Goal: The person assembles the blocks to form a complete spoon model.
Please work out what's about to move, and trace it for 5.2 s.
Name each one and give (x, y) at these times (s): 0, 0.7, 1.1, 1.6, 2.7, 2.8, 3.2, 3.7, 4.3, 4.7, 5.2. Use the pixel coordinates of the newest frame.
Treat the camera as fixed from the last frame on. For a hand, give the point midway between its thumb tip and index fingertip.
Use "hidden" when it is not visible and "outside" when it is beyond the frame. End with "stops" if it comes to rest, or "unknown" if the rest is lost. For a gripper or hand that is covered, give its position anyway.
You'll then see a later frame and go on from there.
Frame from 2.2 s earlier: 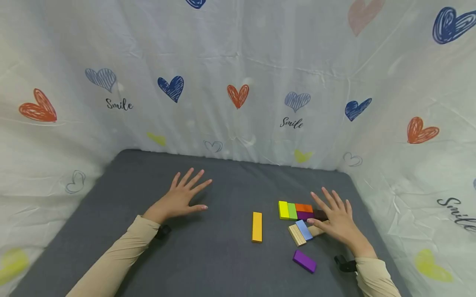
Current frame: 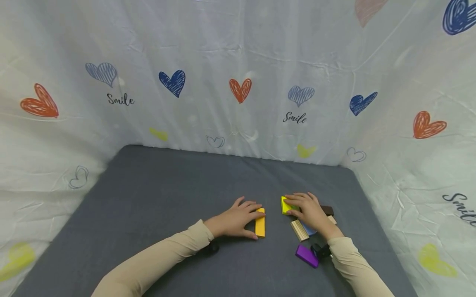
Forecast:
long yellow-orange block: (260, 223) (250, 215) (232, 202) (216, 198) stops
short bright yellow block: (286, 205) (286, 205) (286, 205) (286, 205) (286, 205) (286, 205) (286, 205) (279, 204) (277, 201) (265, 193) (239, 185)
left hand: (261, 226) (251, 219) (232, 207) (215, 203) (217, 205) stops
right hand: (284, 207) (284, 206) (285, 206) (285, 206) (286, 202) (286, 201) (286, 200) (284, 201) (282, 201) (270, 194) (244, 186)

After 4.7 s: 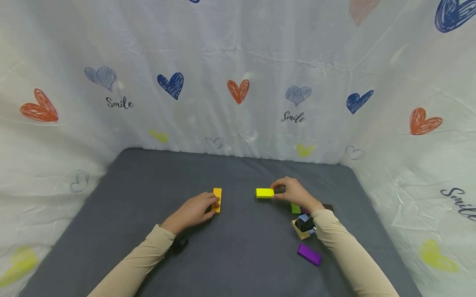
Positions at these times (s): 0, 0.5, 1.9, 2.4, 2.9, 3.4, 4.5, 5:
short bright yellow block: (265, 193) (239, 185) (218, 183) stops
right hand: (270, 194) (244, 187) (222, 185) (222, 185) (222, 186) (222, 187) (277, 204) (324, 209)

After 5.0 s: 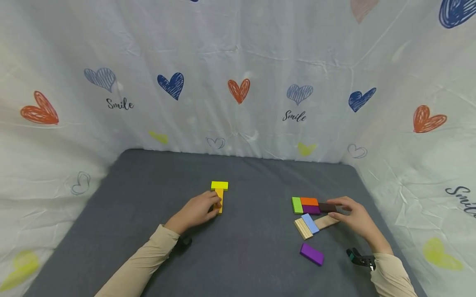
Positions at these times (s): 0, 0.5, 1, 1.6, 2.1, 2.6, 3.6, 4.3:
long plain wooden block: (326, 221) (327, 221) (327, 221) (327, 221) (330, 220) (318, 205) (246, 178) (223, 176)
right hand: (326, 208) (334, 217) (333, 218) (335, 220) (339, 219) (327, 204) (254, 180) (230, 177)

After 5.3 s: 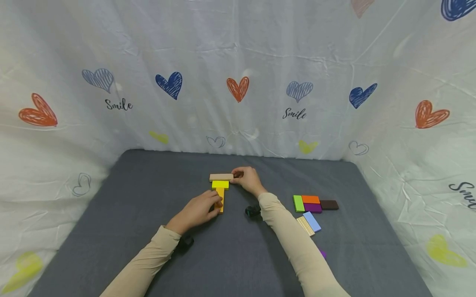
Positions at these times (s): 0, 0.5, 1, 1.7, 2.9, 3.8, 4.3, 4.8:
short striped wooden block: (306, 226) (306, 226) (306, 226) hidden (305, 227) (304, 228) (271, 223) (232, 222)
right hand: (229, 178) (229, 179) (230, 179) (241, 190) (305, 226) (303, 228) (271, 224) (231, 224)

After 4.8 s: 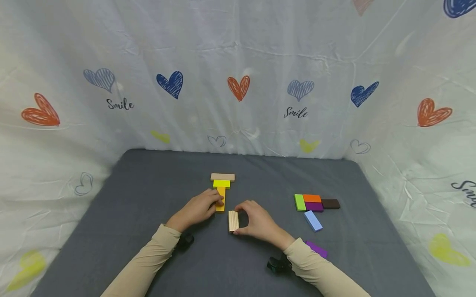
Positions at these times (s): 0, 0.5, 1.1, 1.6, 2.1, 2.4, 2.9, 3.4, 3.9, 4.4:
short striped wooden block: (234, 221) (221, 224) (219, 220) stops
bright purple block: (316, 249) (316, 249) (316, 249) (316, 249) (316, 249) (316, 249) (318, 253) (316, 252) (309, 251) (261, 243)
right hand: (232, 223) (219, 225) (218, 224) (218, 226) (256, 226) (298, 240) (316, 249) (315, 251) (308, 249) (259, 243)

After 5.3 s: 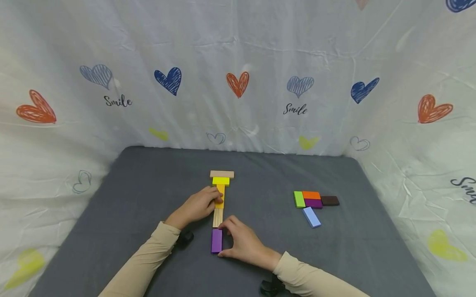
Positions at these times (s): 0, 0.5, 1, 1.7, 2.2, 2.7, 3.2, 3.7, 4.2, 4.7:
right hand: (215, 243) (216, 242) (215, 242) (217, 238) (252, 221) (290, 201) (296, 200) (295, 199) (295, 199) (290, 196)

